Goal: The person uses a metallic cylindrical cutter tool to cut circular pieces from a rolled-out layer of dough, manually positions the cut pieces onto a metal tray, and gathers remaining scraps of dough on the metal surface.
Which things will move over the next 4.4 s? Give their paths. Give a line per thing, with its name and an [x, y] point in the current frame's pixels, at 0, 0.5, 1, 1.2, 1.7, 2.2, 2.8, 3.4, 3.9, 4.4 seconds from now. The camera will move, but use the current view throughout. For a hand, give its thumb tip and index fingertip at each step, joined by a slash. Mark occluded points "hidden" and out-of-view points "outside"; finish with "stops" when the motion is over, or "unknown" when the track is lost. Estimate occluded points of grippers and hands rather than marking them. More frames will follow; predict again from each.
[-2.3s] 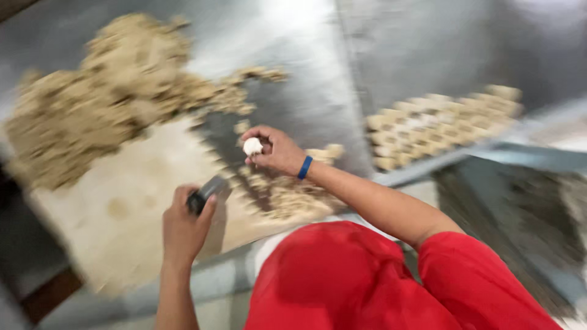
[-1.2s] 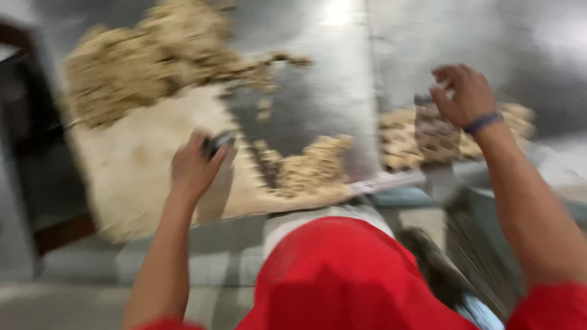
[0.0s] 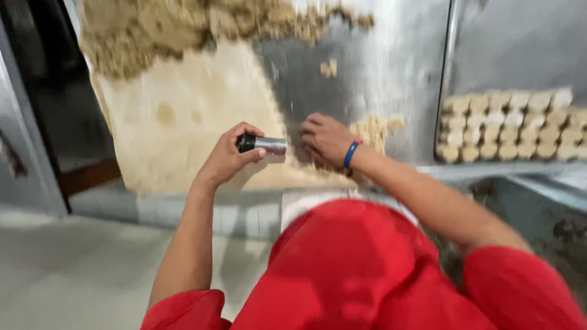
metal cylindrical dough cutter with black grip: [261, 144] [276, 175] [288, 174] [284, 173] [359, 185] [340, 179] [331, 190] [263, 179] [261, 188] [279, 162]
cylindrical stack of dough rounds: hidden hidden hidden hidden hidden [582, 92] outside outside outside outside
left hand: [263, 151]/[259, 137] [278, 182]/[267, 171] [289, 179]/[286, 170] [276, 176]/[276, 172] [365, 182]/[361, 167] [342, 179]/[326, 152] [331, 189]/[315, 166] [272, 186]/[248, 176] [270, 191]/[248, 182] [284, 168]/[270, 160]
right hand: [306, 151]/[303, 142] [296, 183]/[300, 164] [298, 191]/[303, 177] [303, 192]/[304, 173] [360, 144]/[334, 136] [522, 88]/[534, 72] [574, 84]/[569, 72] [586, 77]/outside outside [301, 164]/[303, 143]

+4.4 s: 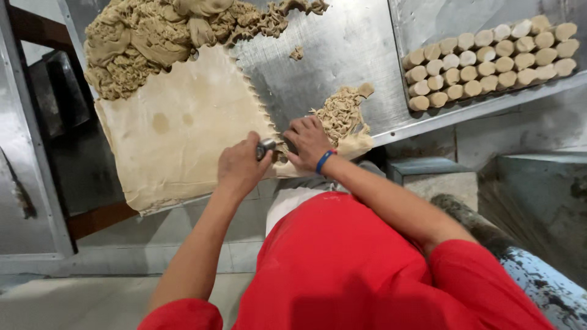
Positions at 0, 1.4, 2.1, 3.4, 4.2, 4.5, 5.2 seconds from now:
metal cylindrical dough cutter with black grip: [265, 148] [274, 155] [265, 135] [299, 143] [312, 156] [335, 125] [293, 159]
cylindrical stack of dough rounds: hidden hidden hidden outside outside [380, 49] [442, 7]
left hand: [271, 153]/[256, 147] [270, 157]/[268, 146] [268, 142]/[260, 130] [298, 134]/[278, 120] [312, 151]/[297, 139] [340, 107]/[336, 99] [291, 144]/[283, 136]
right hand: [290, 154]/[288, 133] [287, 139]/[282, 130] [276, 148]/[277, 143] [549, 16]/outside outside [372, 56]/[360, 49] [411, 26]/[407, 9]

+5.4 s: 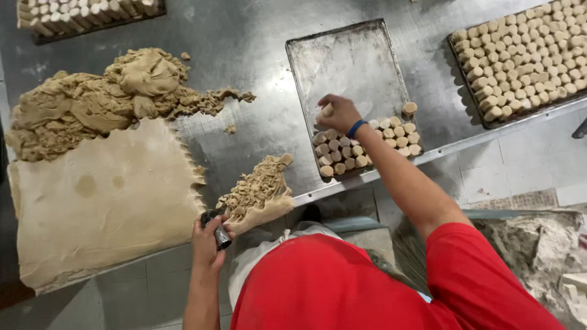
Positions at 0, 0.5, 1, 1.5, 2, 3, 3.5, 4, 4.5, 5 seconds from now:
metal cylindrical dough cutter with black grip: [216, 230] [219, 243] [213, 240] [213, 233] [237, 185] [177, 205] [181, 182] [201, 183] [184, 173] [196, 175]
cylindrical stack of dough rounds: [325, 114] [317, 128] stops
left hand: [218, 220]/[214, 217] [219, 230]/[214, 226] [215, 229]/[209, 224] [213, 220]/[209, 217] [238, 193]/[226, 177] [182, 211]/[167, 201] [187, 190]/[172, 182] [202, 192]/[198, 180] [183, 181]/[172, 170] [195, 186]/[196, 178]
right hand: [317, 118]/[319, 106] [319, 113]/[317, 108] [345, 106]/[345, 91] [396, 115]/[397, 109] [259, 195]/[246, 167] [205, 196]/[202, 184] [214, 196]/[213, 178] [210, 188]/[212, 182] [212, 180]/[209, 168] [209, 193]/[211, 187]

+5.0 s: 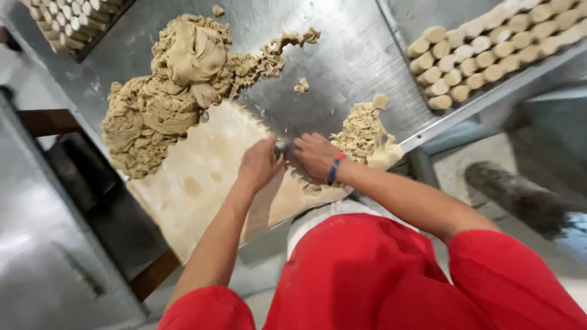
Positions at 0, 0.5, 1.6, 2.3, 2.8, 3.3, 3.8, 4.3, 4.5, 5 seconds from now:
metal cylindrical dough cutter with black grip: [280, 148] [300, 148] [254, 177] [272, 145] [252, 142] [263, 134] [293, 135] [309, 119] [312, 154] [285, 173]
cylindrical stack of dough rounds: hidden hidden hidden hidden hidden hidden hidden [421, 32] outside hidden
left hand: [283, 159]/[281, 151] [310, 152]/[295, 128] [265, 178]/[240, 178] [277, 152]/[266, 144] [257, 152]/[243, 143] [268, 144]/[258, 135] [294, 139]/[280, 121] [321, 124]/[297, 101] [324, 151]/[301, 131] [292, 173]/[268, 170]
right hand: [297, 160]/[297, 153] [322, 135]/[304, 123] [436, 9]/outside [283, 147]/[284, 139] [287, 133]/[279, 124] [279, 145]/[278, 137] [314, 132]/[300, 122] [406, 42]/[406, 29] outside outside

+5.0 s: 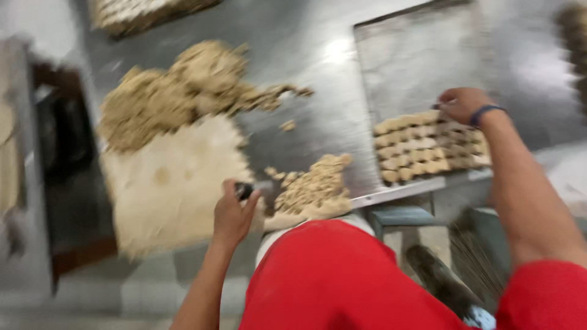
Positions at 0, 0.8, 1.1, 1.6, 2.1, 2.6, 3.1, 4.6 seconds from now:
metal cylindrical dough cutter with black grip: [249, 190] [243, 146] [249, 159] [234, 141] [218, 137] [229, 133] [259, 146] [252, 215]
left hand: [255, 192]/[236, 183] [240, 156]/[234, 143] [243, 164]/[244, 151] [236, 148]/[229, 136] [219, 146]/[214, 133] [230, 139]/[224, 129] [258, 147]/[255, 130] [267, 216]/[254, 197]
right hand: [433, 106]/[430, 99] [254, 155]/[253, 142] [258, 140]/[255, 130] [248, 147]/[249, 135] [253, 140]/[248, 127] [238, 143]/[238, 131] [285, 149]/[281, 140] [471, 111]/[470, 99]

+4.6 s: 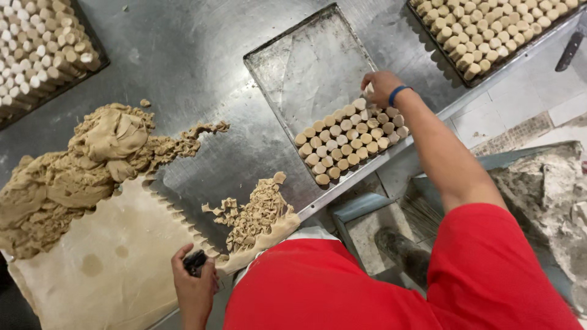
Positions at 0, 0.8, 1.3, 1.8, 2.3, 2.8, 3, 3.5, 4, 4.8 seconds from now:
metal cylindrical dough cutter with black grip: [195, 263] [167, 255] [130, 184] [146, 182] [149, 218] [201, 225] [193, 225] [208, 270] [199, 286] [180, 309]
cylindrical stack of dough rounds: hidden hidden hidden hidden [194, 213] [207, 210] [229, 204] [287, 127] [285, 136] [285, 137]
left hand: [211, 259]/[193, 245] [179, 251]/[159, 251] [135, 188]/[122, 179] [151, 192]/[146, 179] [160, 217]/[138, 207] [209, 219]/[201, 213] [199, 220]/[194, 215] [218, 262]/[210, 256] [209, 277]/[202, 271] [179, 296]/[172, 291]
right hand: [361, 101]/[357, 91] [363, 88]/[363, 75] [197, 223]/[192, 217] [170, 182]/[160, 172] [203, 193]/[192, 203] [215, 202]/[203, 200] [237, 193]/[227, 196] [286, 121]/[284, 116] [278, 127]/[277, 120] [251, 149]/[248, 138]

